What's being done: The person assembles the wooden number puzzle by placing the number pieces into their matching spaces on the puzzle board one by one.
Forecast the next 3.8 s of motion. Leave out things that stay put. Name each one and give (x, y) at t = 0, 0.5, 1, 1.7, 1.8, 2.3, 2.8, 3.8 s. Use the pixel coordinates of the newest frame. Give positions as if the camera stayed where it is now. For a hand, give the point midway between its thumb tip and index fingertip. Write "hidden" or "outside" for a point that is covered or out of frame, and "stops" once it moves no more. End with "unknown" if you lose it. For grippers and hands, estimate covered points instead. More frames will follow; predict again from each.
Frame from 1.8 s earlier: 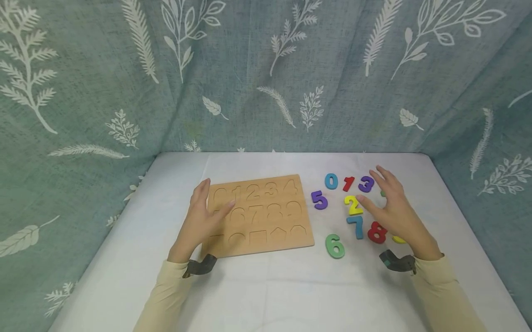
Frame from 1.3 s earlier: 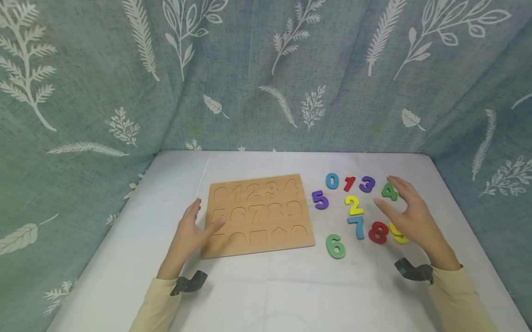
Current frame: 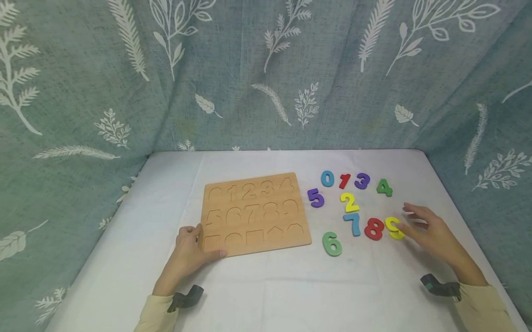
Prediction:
yellow number 9: (395, 228) (395, 228) (395, 228) (395, 228) (395, 228) (393, 227) (388, 222) (366, 204)
right hand: (388, 215) (389, 224) (386, 229) (383, 228) (383, 227) (383, 227) (378, 222) (354, 204)

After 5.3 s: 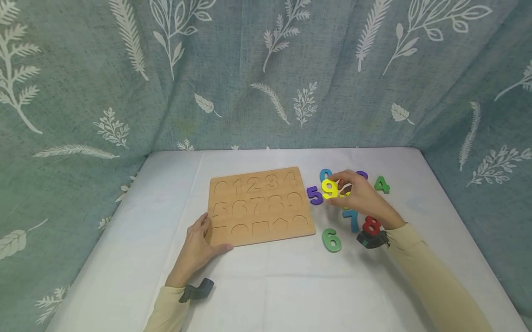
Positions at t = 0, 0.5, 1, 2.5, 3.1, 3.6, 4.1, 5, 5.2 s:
yellow number 9: (330, 189) (316, 189) (303, 195) (294, 201) stops
right hand: (317, 190) (303, 191) (290, 197) (282, 202) (283, 202) (284, 198) (295, 185) (351, 188) (362, 194)

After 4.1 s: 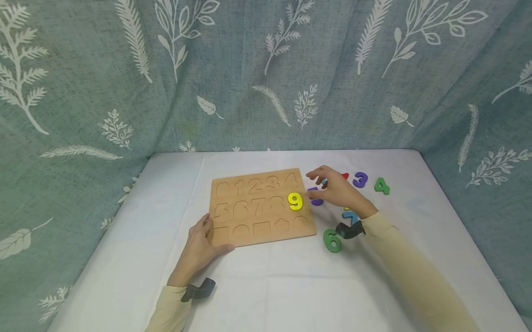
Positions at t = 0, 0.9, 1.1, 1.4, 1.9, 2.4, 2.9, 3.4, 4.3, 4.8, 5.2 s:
red number 8: (373, 224) (373, 224) (373, 224) (373, 224) (373, 224) (373, 224) (373, 224) (372, 224) (371, 215) (355, 201) (343, 195)
right hand: (296, 186) (351, 189) (362, 195) (373, 202) (375, 215) (369, 224) (364, 225) (362, 225) (360, 216) (345, 203) (334, 197)

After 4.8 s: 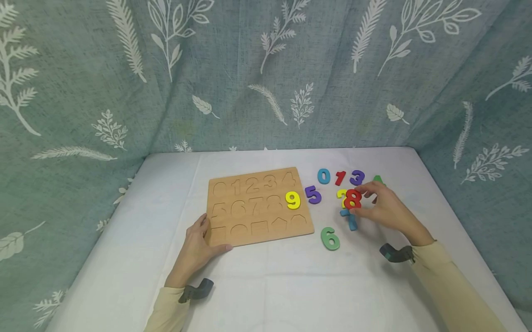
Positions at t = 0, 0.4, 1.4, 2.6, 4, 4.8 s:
red number 8: (352, 199) (341, 193) (308, 186) (278, 200) (274, 203) (274, 204)
right hand: (342, 201) (331, 195) (297, 188) (267, 201) (263, 206) (265, 196)

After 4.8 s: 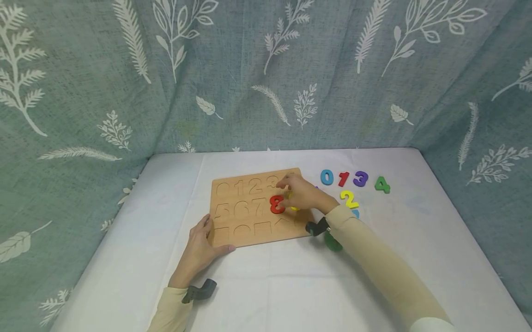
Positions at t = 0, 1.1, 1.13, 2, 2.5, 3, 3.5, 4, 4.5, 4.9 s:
right hand: (268, 196) (320, 187) (322, 188) (354, 206) (350, 217) (347, 220) (344, 221) (343, 222) (344, 218) (340, 211)

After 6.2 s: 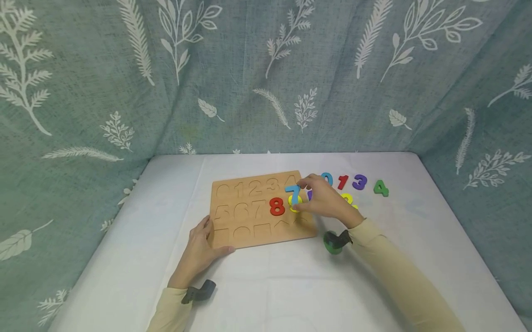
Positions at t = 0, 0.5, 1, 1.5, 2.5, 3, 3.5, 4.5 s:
blue number 7: (293, 194) (276, 194) (267, 197) (262, 202) (259, 207) stops
right hand: (285, 197) (267, 197) (259, 201) (254, 204) (250, 209) (251, 210) (259, 195) (306, 194)

